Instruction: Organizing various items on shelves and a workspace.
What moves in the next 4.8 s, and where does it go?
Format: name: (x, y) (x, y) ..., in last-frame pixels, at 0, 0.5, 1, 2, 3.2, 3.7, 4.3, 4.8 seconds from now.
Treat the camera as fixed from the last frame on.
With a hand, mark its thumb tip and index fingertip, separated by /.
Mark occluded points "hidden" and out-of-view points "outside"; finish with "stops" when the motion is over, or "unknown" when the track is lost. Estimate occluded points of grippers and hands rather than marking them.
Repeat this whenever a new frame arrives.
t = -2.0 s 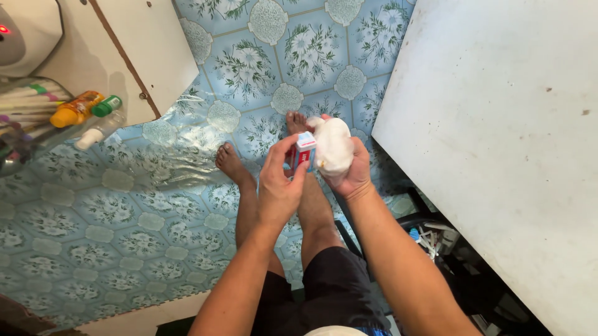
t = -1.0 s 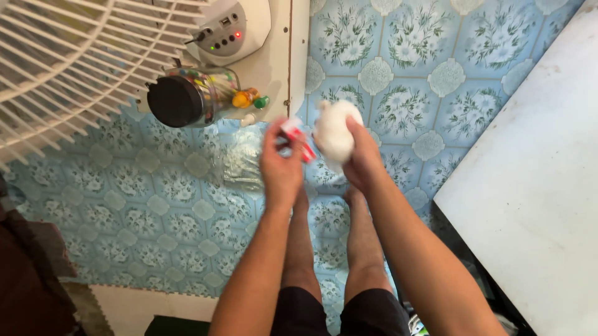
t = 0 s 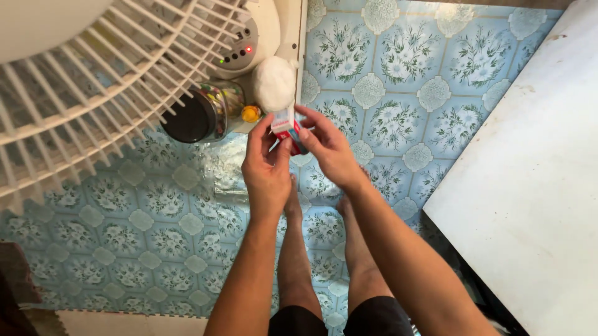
small red, white and blue box: (288, 131) (243, 74) (243, 91) (253, 106) (253, 106) (253, 106) hidden hidden
glass jar of pens: (213, 106) (215, 107) (218, 114) (372, 311) outside outside hidden hidden
black jar lid: (188, 117) (197, 114) (195, 124) outside outside outside hidden hidden
white door: (528, 187) (528, 187) (528, 187) outside outside stops
left hand: (287, 141)/(271, 118) (228, 120)/(166, 107) (223, 131)/(175, 116) outside outside unknown
right hand: (301, 134)/(295, 109) (249, 91)/(247, 56) (259, 96)/(244, 69) outside outside outside unknown

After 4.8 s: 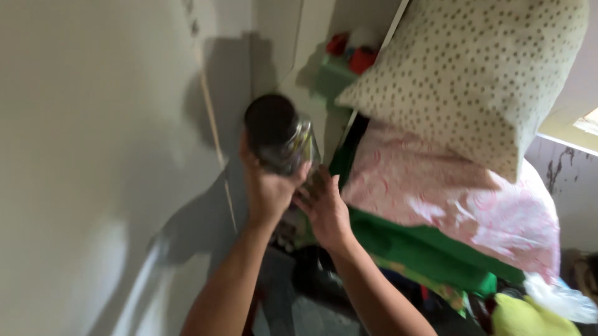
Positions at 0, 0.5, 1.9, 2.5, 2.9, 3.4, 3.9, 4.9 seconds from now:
glass jar of pens: (285, 145) (299, 42) (313, 33) hidden hidden hidden hidden hidden
black jar lid: (271, 119) (301, 26) (322, 11) hidden hidden hidden hidden hidden
left hand: (307, 161)/(247, 128) (313, 71)/(285, 37) (323, 79)/(313, 58) outside outside outside outside outside
right hand: (336, 180)/(308, 170) (314, 156)/(310, 152) (314, 153)/(312, 146) outside outside outside outside outside

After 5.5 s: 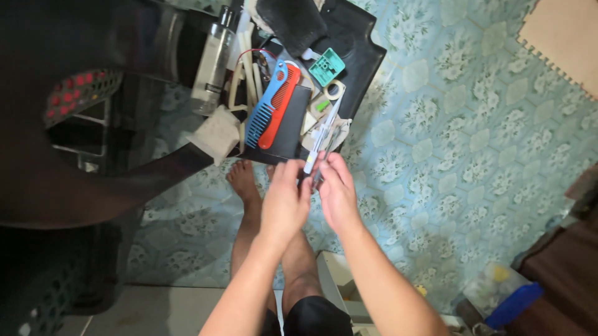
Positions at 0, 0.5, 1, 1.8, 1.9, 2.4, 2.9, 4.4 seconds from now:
black and white markers: (322, 145) (367, 164) (367, 184) (387, 247) (394, 264) outside outside outside
white pen with blue cap: (329, 124) (329, 124) (344, 113) (363, 215) (381, 242) outside outside hidden
left hand: (308, 178)/(302, 166) (312, 155)/(314, 134) (335, 131)/(326, 129) (363, 245)/(361, 244) (389, 260)/(386, 255) outside outside outside
right hand: (325, 166)/(320, 156) (362, 157)/(358, 155) (353, 186)/(360, 178) (371, 256)/(365, 254) (382, 273)/(375, 273) outside outside outside

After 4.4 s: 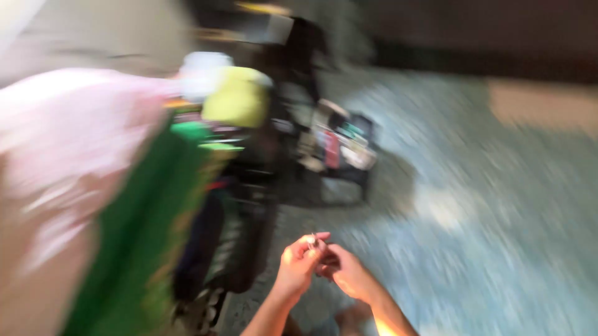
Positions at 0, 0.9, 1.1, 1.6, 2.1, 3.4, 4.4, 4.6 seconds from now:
black and white markers: (322, 254) outside outside outside outside outside outside outside
left hand: (320, 247)/(325, 247) outside outside outside outside outside outside outside
right hand: (318, 271)/(312, 257) outside outside outside outside outside outside outside

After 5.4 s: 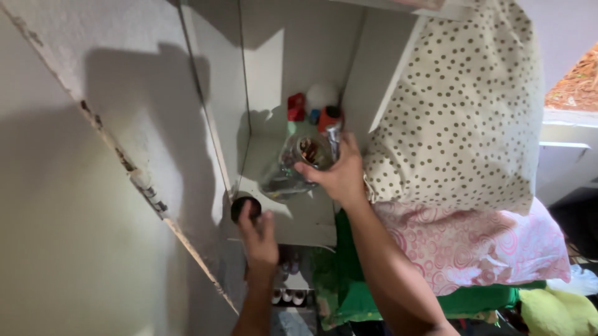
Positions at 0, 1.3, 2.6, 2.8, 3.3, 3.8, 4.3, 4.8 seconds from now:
glass jar of pens: (294, 168) (337, 227) (334, 230) (327, 231) (277, 261) (264, 268) (295, 244) (297, 227)
black jar lid: (245, 209) (245, 209) (245, 209) (245, 209) (245, 209) (277, 200) (344, 248) (347, 237)
black and white markers: (334, 140) (485, 248) (407, 255) hidden hidden hidden hidden hidden
left hand: (265, 214)/(252, 202) (293, 221)/(319, 209) (292, 228)/(323, 213) (286, 232)/(318, 216) (229, 279)/(257, 262) (220, 283)/(246, 266) (255, 231)/(279, 224) (261, 222)/(283, 219)
right hand: (297, 170)/(320, 142) (498, 256)/(441, 222) (404, 267)/(401, 250) (386, 261)/(377, 238) (302, 207)/(299, 193) (273, 224)/(271, 186) (354, 278)/(340, 234) (352, 262)/(371, 197)

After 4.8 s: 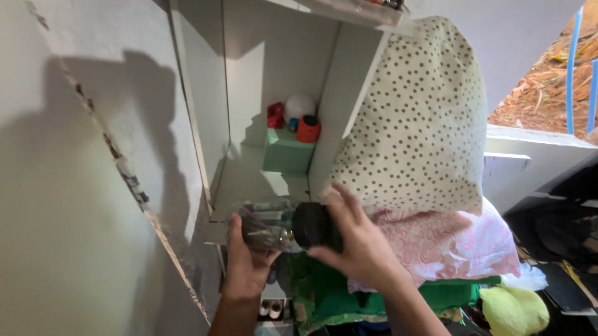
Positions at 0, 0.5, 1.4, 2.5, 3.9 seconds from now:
glass jar of pens: (269, 225) (251, 195) (246, 138) hidden hidden
black jar lid: (311, 225) (283, 184) (240, 107) hidden hidden
left hand: (234, 219)/(255, 216) (219, 196)/(240, 190) (234, 150)/(244, 156) outside outside
right hand: (315, 247)/(331, 187) (271, 190)/(293, 166) (230, 119)/(243, 101) outside outside

